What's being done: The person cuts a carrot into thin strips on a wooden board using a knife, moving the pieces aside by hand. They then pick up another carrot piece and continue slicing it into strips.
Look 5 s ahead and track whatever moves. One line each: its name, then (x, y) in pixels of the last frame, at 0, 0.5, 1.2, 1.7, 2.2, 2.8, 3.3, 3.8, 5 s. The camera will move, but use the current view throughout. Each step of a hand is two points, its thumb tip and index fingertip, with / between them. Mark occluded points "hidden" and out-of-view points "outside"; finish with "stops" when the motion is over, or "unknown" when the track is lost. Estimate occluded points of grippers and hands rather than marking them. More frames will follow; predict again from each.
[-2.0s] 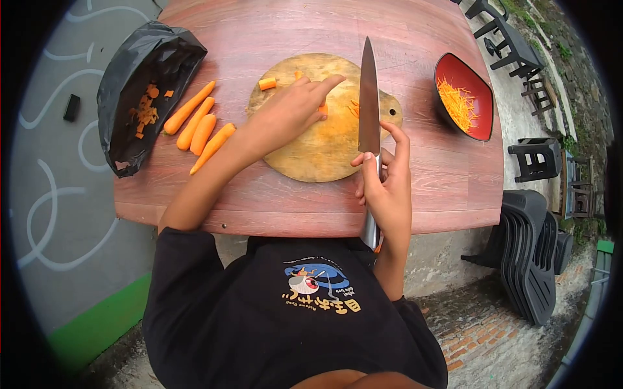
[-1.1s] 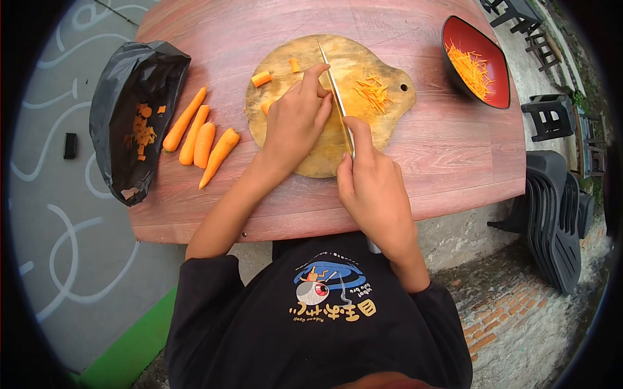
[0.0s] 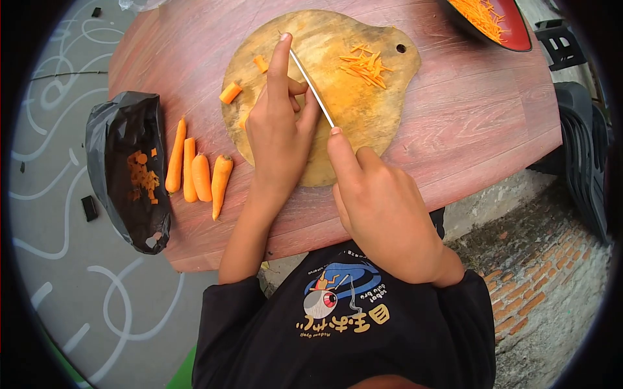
large steel kitchen knife: (326, 115) (319, 100) (315, 92) (314, 92) (311, 94) (300, 81) (299, 80) (298, 76) (299, 75)
left hand: (310, 94)/(282, 38) (309, 99)/(285, 40) (307, 90)/(284, 37) (305, 90)/(282, 36) (304, 93)/(284, 38) (301, 92)/(283, 39) (302, 95)/(286, 39) (301, 94)/(287, 39) (308, 94)/(292, 57)
right hand: (346, 181)/(339, 137) (328, 142)/(319, 108) (312, 126)/(307, 101) (308, 128)/(305, 104) (307, 130)/(306, 107) (305, 129)/(300, 103) (304, 141)/(303, 107) (302, 129)/(302, 104) (305, 136)/(306, 104)

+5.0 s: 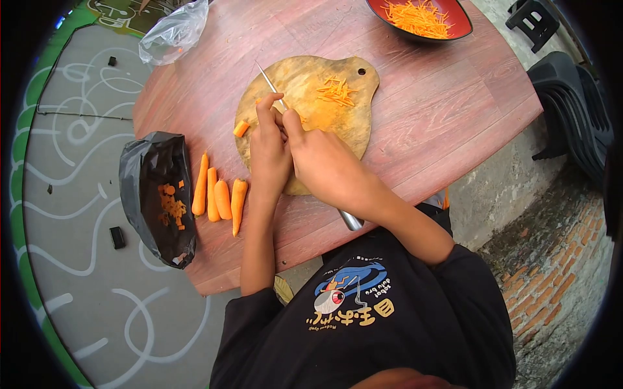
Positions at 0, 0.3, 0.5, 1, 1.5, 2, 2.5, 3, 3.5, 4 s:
large steel kitchen knife: (284, 106) (278, 95) (298, 111) (364, 103) (339, 99) (354, 123) (349, 130) (347, 135) (343, 139) (342, 138)
short carrot piece: (302, 120) (298, 120) (296, 120) (311, 109) hidden hidden hidden hidden hidden hidden
left hand: (295, 121)/(279, 95) (296, 121)/(279, 96) (296, 123)/(281, 97) (280, 120)/(273, 91) (289, 153)/(294, 153) (345, 140)/(335, 111) (325, 98)/(322, 94) (342, 128)/(348, 102) (314, 105)/(321, 82) (313, 104)/(321, 76)
right hand: (295, 150)/(292, 126) (294, 139)/(292, 118) (307, 127)/(303, 107) (371, 120)/(367, 86) (389, 111)/(375, 102) (387, 122)/(367, 124) (389, 123)/(369, 123) (388, 126)/(364, 127) stops

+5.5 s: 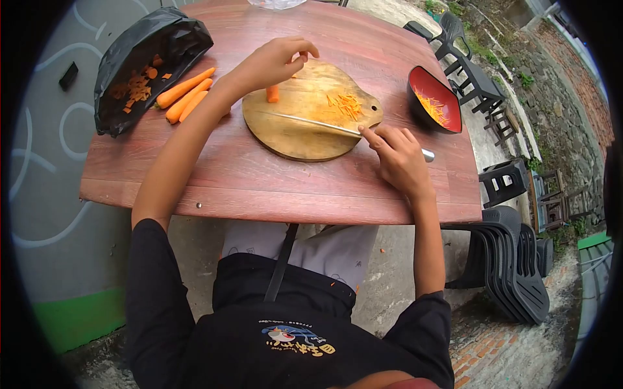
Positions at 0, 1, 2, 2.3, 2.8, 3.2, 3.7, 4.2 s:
large steel kitchen knife: (343, 129) (373, 112) (386, 113) (385, 113) (389, 113) (387, 115) (381, 115) (378, 113)
small flat carrot piece: (295, 74) (307, 93) (309, 96) (310, 97) (310, 102) (313, 104) stops
left hand: (306, 62)/(316, 58) (301, 94)/(315, 78) (312, 88)/(333, 74) (307, 90)/(322, 74) (307, 103)/(328, 86) (310, 99)/(332, 78) (320, 106)/(338, 78) (317, 105)/(325, 76)
right hand: (380, 153)/(361, 130) (373, 125)/(380, 108) (383, 122)/(400, 104) (382, 123)/(400, 104) (386, 123)/(402, 105) (385, 124)/(402, 108) (378, 124)/(397, 102) (377, 127)/(397, 102)

